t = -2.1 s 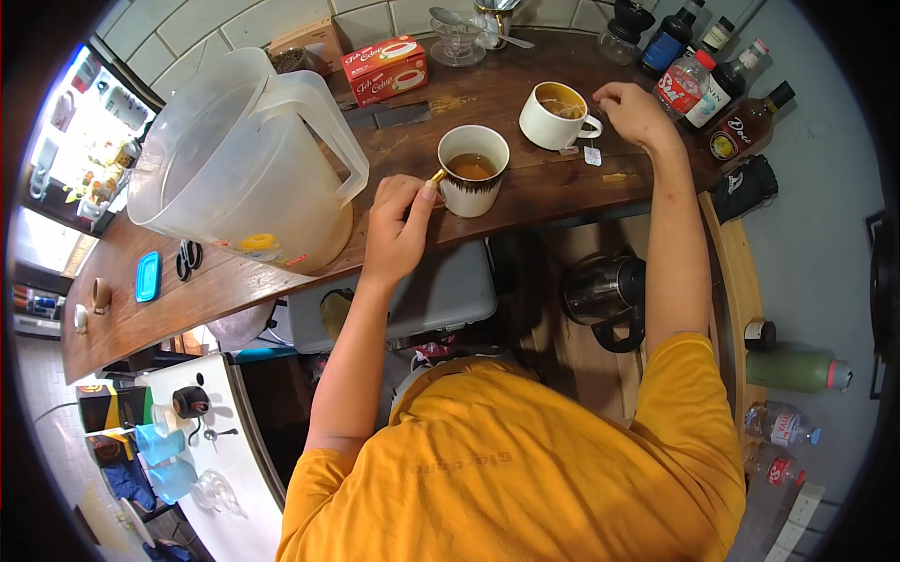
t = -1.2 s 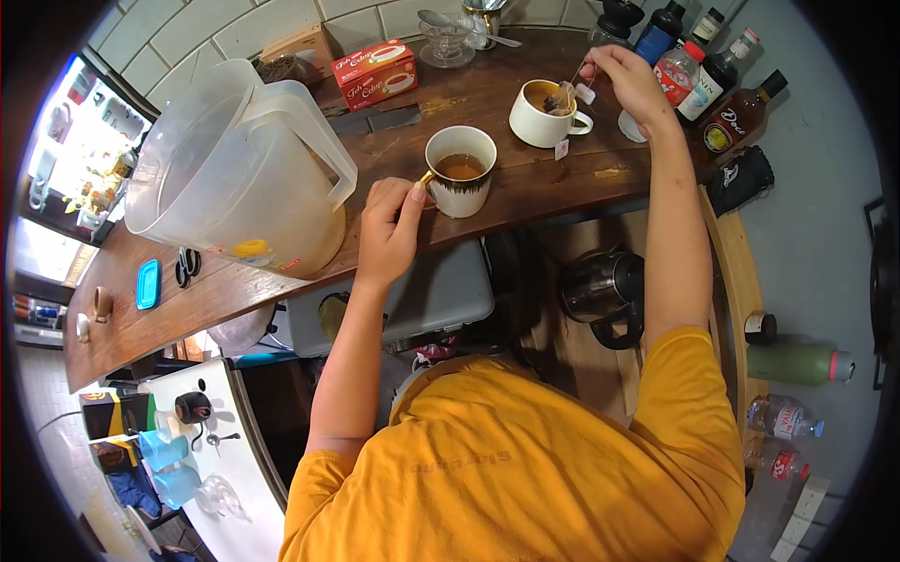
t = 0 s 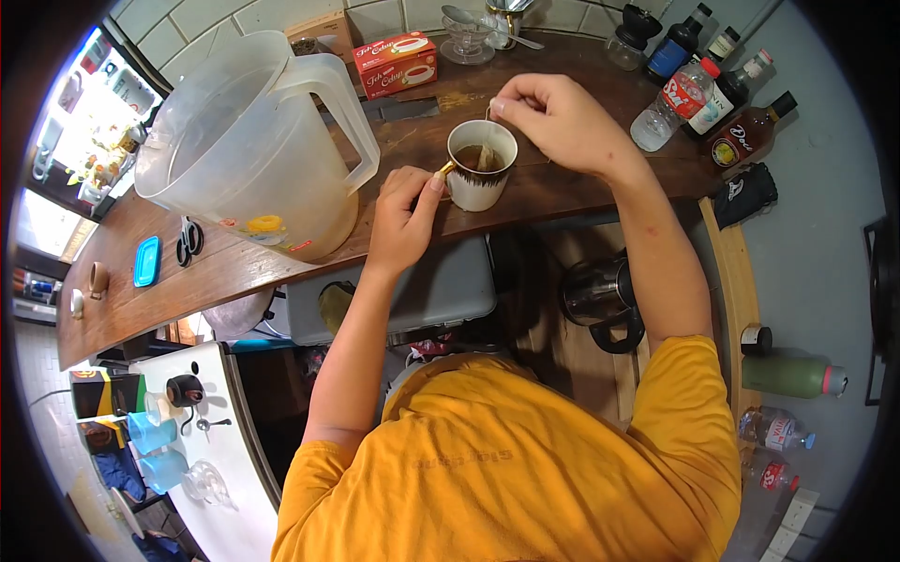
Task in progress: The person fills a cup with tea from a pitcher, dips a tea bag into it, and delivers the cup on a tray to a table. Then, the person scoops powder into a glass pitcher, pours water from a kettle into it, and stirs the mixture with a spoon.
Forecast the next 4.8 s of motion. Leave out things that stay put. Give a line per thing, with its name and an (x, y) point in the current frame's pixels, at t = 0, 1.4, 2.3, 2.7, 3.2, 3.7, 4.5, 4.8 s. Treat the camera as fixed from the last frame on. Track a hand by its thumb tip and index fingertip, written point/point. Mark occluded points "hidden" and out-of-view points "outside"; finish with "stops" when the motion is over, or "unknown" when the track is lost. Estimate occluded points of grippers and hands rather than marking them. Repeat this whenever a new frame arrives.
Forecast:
tea bag on a string: (485, 157) (492, 137) (480, 107) (504, 110) (494, 113) (494, 119) (564, 93) (571, 110)
right hand: (495, 107)/(499, 115) (507, 62)/(511, 70) (515, 19)/(516, 32) outside/(542, 25) (534, 8)/(541, 30) (536, 19)/(544, 38) (602, 38)/(603, 48) (598, 82)/(604, 88)

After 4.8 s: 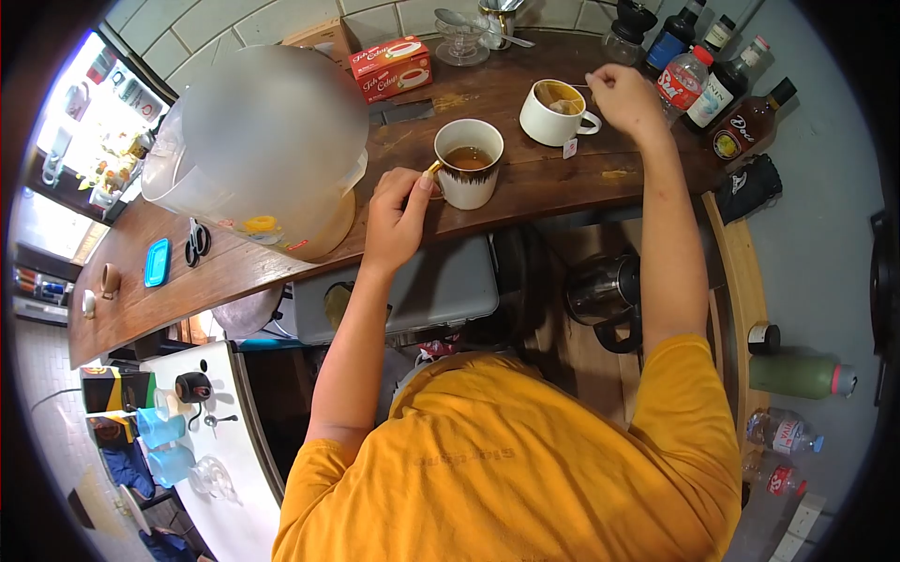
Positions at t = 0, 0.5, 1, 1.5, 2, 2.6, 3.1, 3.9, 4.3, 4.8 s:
white mug with gold handle: (467, 164) (468, 160) (471, 181) (310, 467) outside (254, 546) (249, 538) stops
long metal spoon: (221, 419) (221, 419) (221, 419) (221, 419) (221, 419) (219, 419) (213, 450) (238, 547) (242, 545) hidden
left hand: (427, 180)/(431, 190) (422, 180)/(431, 184) (418, 215)/(425, 207) (300, 502)/(311, 491) outside (262, 558)/(275, 555) (255, 550)/(268, 549) (257, 547)/(271, 539) (253, 550)/(268, 546) (257, 545)/(270, 536)
right hand: (587, 76)/(595, 82) (476, 199)/(497, 126) (462, 237)/(481, 176) (339, 475)/(309, 424) outside/(265, 551) (230, 428)/(231, 413) (206, 449)/(211, 445) (232, 550)/(231, 548) (239, 550)/(236, 548) (243, 546)/(239, 547)

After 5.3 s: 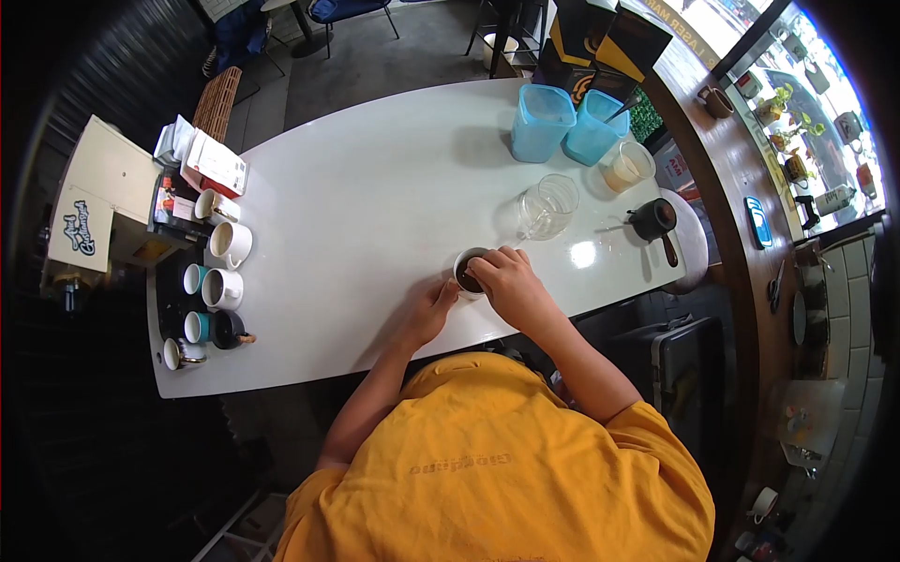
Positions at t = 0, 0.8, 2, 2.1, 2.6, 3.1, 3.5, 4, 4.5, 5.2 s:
long metal spoon: hidden hidden (469, 271) (468, 272) (472, 271) (484, 273) (492, 284) (590, 266) (588, 248) (585, 245)
right hand: (480, 280)/(476, 275) (478, 289)/(475, 284) (476, 277)/(472, 275) (476, 278)/(471, 274) (480, 278)/(473, 272) (501, 303)/(497, 290) (516, 322)/(515, 310) (615, 288)/(612, 279) (605, 272)/(606, 272) (601, 270)/(605, 272)

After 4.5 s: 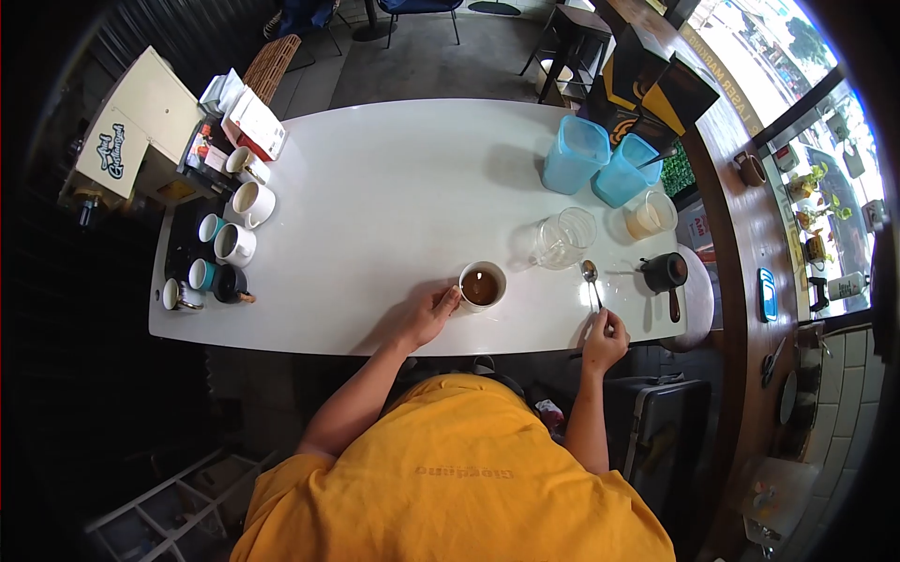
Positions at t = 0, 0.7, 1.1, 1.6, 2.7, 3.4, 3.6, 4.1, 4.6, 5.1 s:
white mug with gold handle: (481, 287) (481, 287) (481, 287) (422, 249) (383, 207) stops
left hand: (456, 287)/(456, 311) (453, 290)/(459, 306) (455, 288)/(456, 311) (391, 252)/(399, 272) (349, 216)/(363, 226) (312, 306)/(306, 291) (329, 353)/(326, 339) (335, 480)/(332, 468) outside outside
right hand: (607, 313)/(608, 313) (603, 311)/(607, 313) (484, 317)/(506, 269) (417, 278)/(436, 226) (375, 235)/(386, 190) (380, 237)/(417, 185) (399, 271)/(412, 228) (364, 394)/(373, 392) (323, 550)/(312, 542) outside/(342, 558)

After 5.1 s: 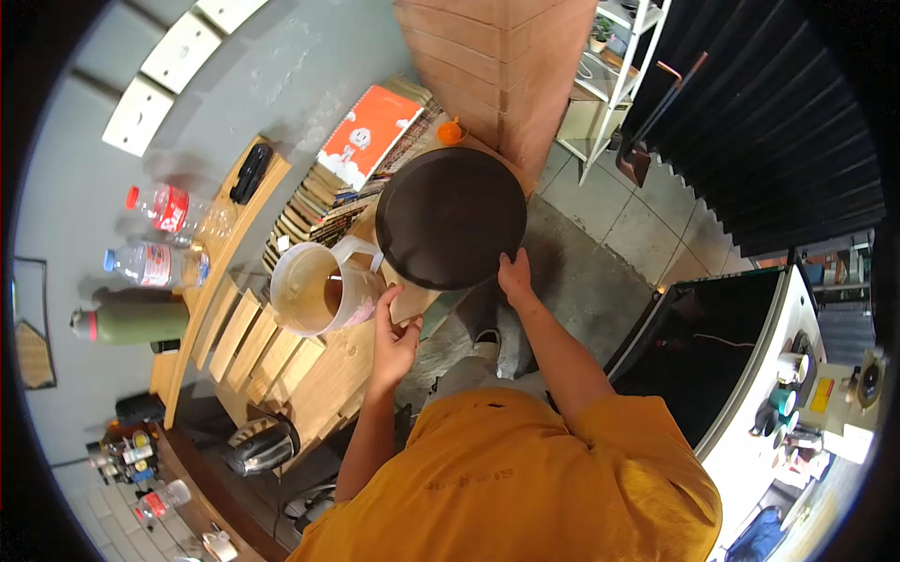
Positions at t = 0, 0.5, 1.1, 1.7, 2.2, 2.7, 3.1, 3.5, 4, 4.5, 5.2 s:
white mug with gold handle: (704, 536) (704, 536) (704, 536) (704, 536) (704, 542) (700, 544) (708, 551) (713, 514) (717, 502) stops
round dark serving tray: (450, 218) (630, 313) (688, 486) (701, 485) (705, 477) (699, 476) (697, 483) (696, 492) (698, 492) (697, 491) (703, 496)
left hand: (418, 323)/(402, 286) (567, 257)/(549, 241) (704, 428)/(700, 418) (733, 435)/(726, 419) (738, 433)/(733, 424) (726, 423)/(721, 420) (726, 433)/(722, 423) (724, 441)/(721, 432) (724, 443)/(721, 436) (721, 440)/(720, 433) (733, 446)/(732, 430)
right hand: (502, 253)/(511, 247) (674, 373)/(669, 367) (667, 536)/(674, 534) (672, 532)/(679, 534) (718, 523)/(713, 525) (711, 534)/(710, 528) (710, 548)/(707, 541) (706, 521)/(700, 516) (707, 510)/(701, 507) (694, 532)/(691, 536) (670, 542)/(670, 543)

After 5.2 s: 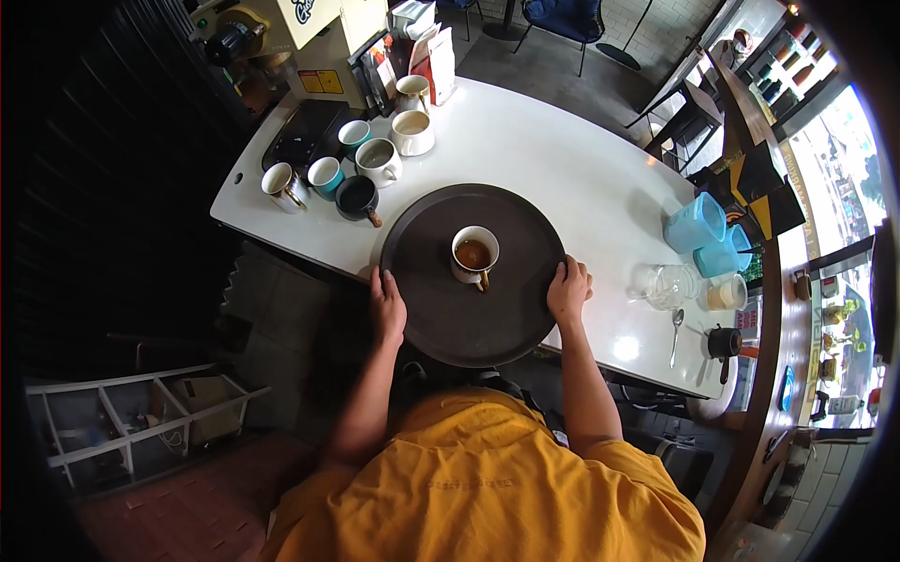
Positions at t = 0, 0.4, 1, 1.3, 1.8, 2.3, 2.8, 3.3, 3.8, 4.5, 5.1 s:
white mug with gold handle: (474, 254) (474, 258) (482, 261) (476, 261) (452, 267) (445, 269) (485, 273) (500, 287) (514, 321) (526, 425) (282, 383)
round dark serving tray: (472, 275) (474, 278) (479, 286) (475, 288) (459, 295) (455, 297) (483, 299) (491, 313) (503, 338) (521, 433) (310, 396)
left hand: (387, 272)/(378, 266) (383, 277)/(374, 270) (384, 286)/(380, 268) (368, 293)/(372, 277) (346, 311)/(351, 291) (335, 310)/(341, 291) (364, 284)/(366, 263) (378, 268)/(383, 250) (407, 271)/(417, 254) (417, 379)/(416, 345) (228, 369)/(233, 340)
right hand: (562, 266)/(565, 255) (567, 268)/(571, 258) (587, 271)/(584, 261) (597, 263)/(581, 254) (583, 244)/(562, 223) (583, 252)/(570, 228) (611, 286)/(604, 261) (617, 329)/(616, 301) (615, 387)/(623, 362) (627, 460)/(638, 429) (424, 414)/(455, 371)

